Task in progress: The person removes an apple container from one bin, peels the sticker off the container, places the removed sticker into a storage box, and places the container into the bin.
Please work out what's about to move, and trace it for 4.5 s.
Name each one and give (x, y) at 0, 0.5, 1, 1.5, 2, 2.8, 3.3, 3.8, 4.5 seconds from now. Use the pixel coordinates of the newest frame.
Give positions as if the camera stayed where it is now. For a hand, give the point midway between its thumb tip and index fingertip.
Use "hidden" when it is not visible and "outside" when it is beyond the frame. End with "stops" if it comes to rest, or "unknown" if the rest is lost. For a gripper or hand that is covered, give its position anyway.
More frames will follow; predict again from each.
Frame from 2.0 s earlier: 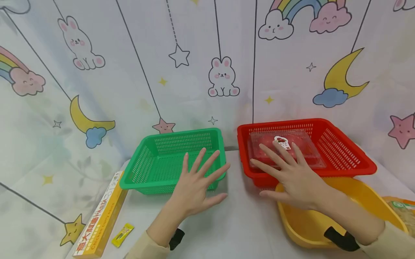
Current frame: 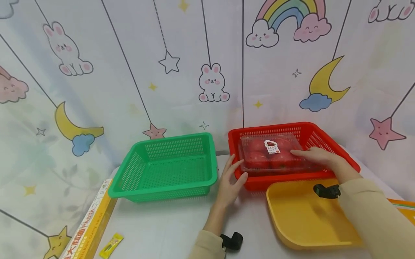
clear plastic container of red fruit: (274, 153) (274, 152) (271, 149) (273, 146) (276, 140) (236, 162) (219, 193) (216, 220) (217, 227)
white fruit label sticker: (272, 147) (270, 144) (267, 142) (269, 138) (272, 130) (232, 153) (217, 184) (216, 211) (217, 218)
left hand: (247, 167) (246, 167) (246, 167) (247, 167) (242, 160) (195, 163) (176, 191) (175, 219) (178, 224)

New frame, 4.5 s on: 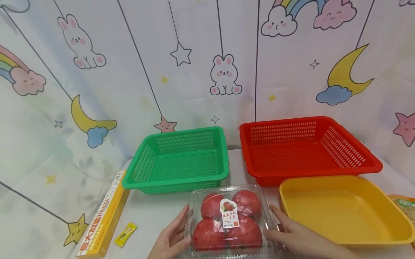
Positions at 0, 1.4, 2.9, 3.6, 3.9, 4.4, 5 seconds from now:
white fruit label sticker: (230, 214) (229, 215) (246, 194) (308, 203) (315, 209) stops
left hand: (191, 218) (199, 214) (198, 214) (198, 214) (198, 214) (199, 214) (195, 208)
right hand: (271, 219) (221, 204) (253, 183) (318, 193) (328, 201) unknown

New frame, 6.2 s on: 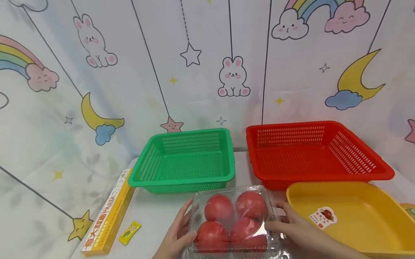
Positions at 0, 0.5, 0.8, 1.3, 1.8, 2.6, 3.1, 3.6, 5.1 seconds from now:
clear plastic container of red fruit: (234, 222) (234, 221) (238, 223) (233, 208) (210, 171) (181, 154) (172, 152) (176, 158) (180, 161)
left hand: (195, 212) (193, 211) (188, 206) (169, 193) (157, 185) (152, 181) stops
right hand: (270, 213) (271, 214) (278, 212) (277, 190) (246, 158) (207, 141) (197, 141) (197, 148) (210, 145)

